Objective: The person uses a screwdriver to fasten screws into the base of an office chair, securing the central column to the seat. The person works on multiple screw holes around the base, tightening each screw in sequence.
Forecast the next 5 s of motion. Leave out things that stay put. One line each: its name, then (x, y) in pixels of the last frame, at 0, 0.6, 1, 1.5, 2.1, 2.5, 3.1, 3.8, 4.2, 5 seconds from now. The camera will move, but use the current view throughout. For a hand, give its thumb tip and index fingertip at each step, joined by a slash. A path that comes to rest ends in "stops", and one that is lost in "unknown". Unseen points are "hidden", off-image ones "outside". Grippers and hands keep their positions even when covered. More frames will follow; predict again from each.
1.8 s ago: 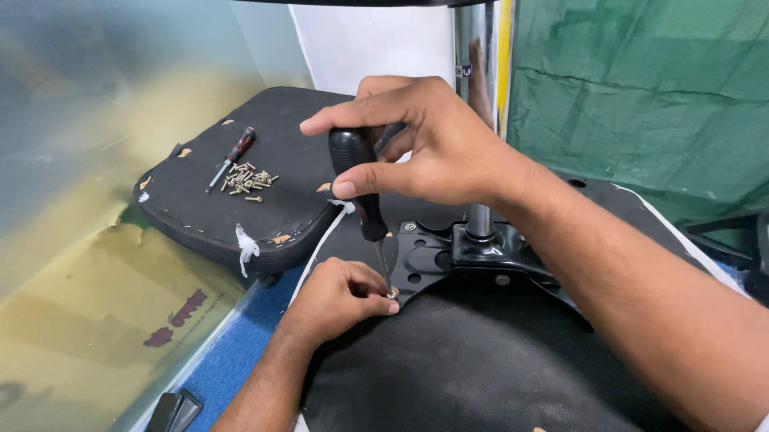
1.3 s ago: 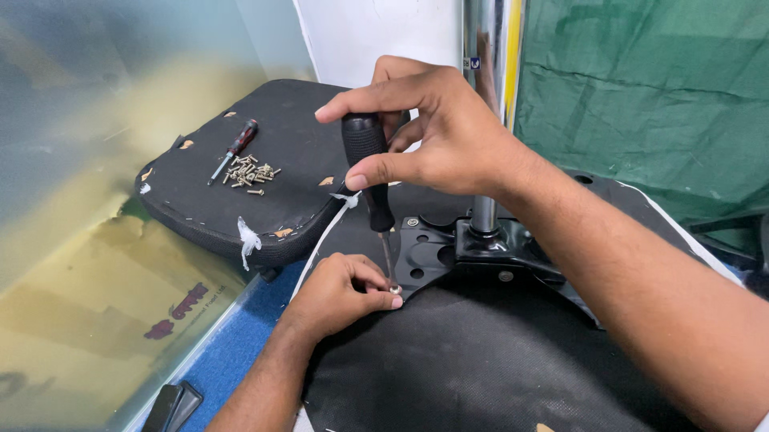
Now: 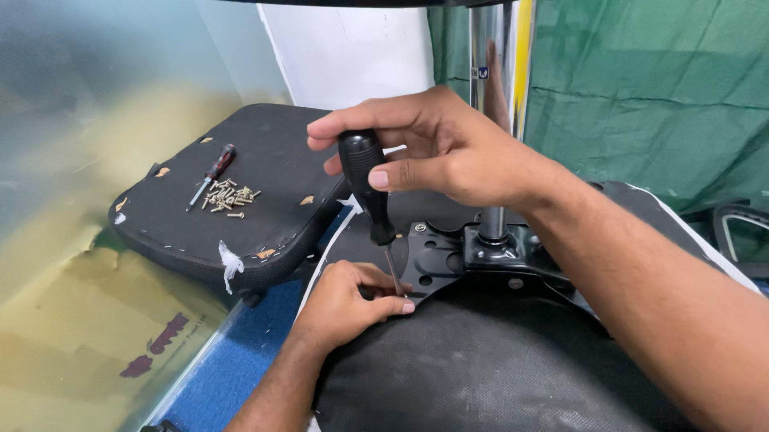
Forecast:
right hand: (374, 189)/(322, 133) (377, 177)/(333, 119) (363, 173)/(331, 122) (365, 186)/(332, 133) (367, 177)/(326, 118) (364, 201)/(338, 137) (360, 194)/(342, 142) (369, 173)/(352, 124) (364, 173)/(348, 124) (358, 186)/(324, 135)

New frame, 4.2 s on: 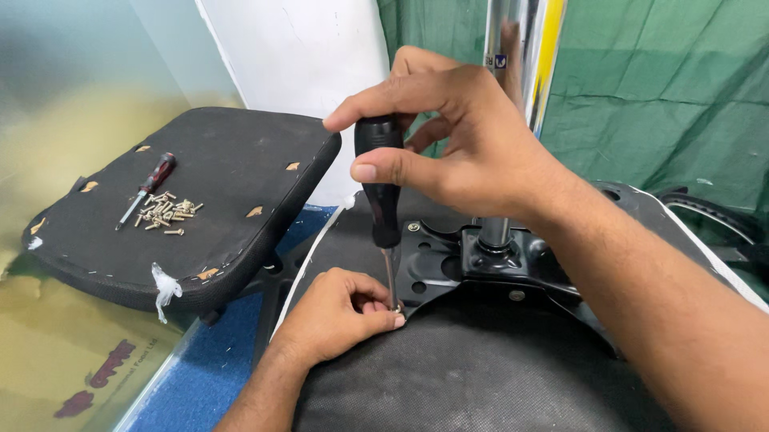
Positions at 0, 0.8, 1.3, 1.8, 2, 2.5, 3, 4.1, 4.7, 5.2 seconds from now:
black-handled screwdriver: (386, 217) (375, 222) (375, 227) (379, 223) (377, 228) (379, 218) (371, 225) (381, 221) (377, 224) (380, 227)
right hand: (357, 177)/(335, 123) (355, 192)/(313, 135) (345, 209)/(305, 146) (363, 192)/(316, 141) (357, 206)/(314, 148) (366, 186)/(320, 114) (359, 179)/(305, 138) (358, 172)/(328, 150) (365, 167)/(316, 141) (357, 170)/(326, 155)

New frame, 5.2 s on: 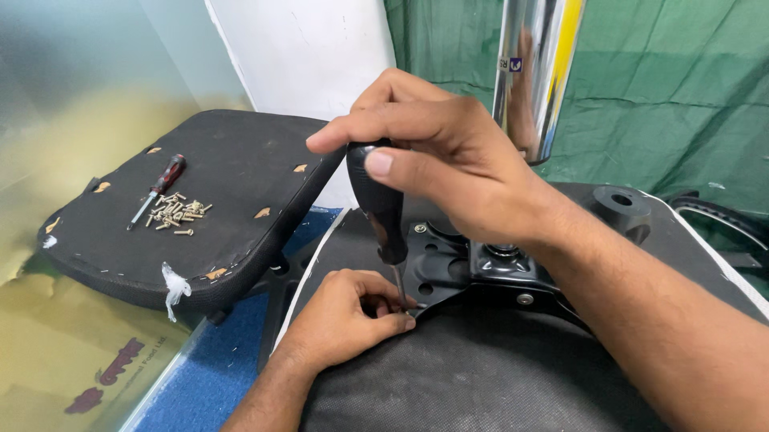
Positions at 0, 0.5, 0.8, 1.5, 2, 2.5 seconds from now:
right hand: (366, 174)/(335, 158) (367, 186)/(339, 145) (381, 189)/(330, 142) (370, 192)/(346, 142) (370, 187)/(351, 140) (374, 199)/(352, 141)

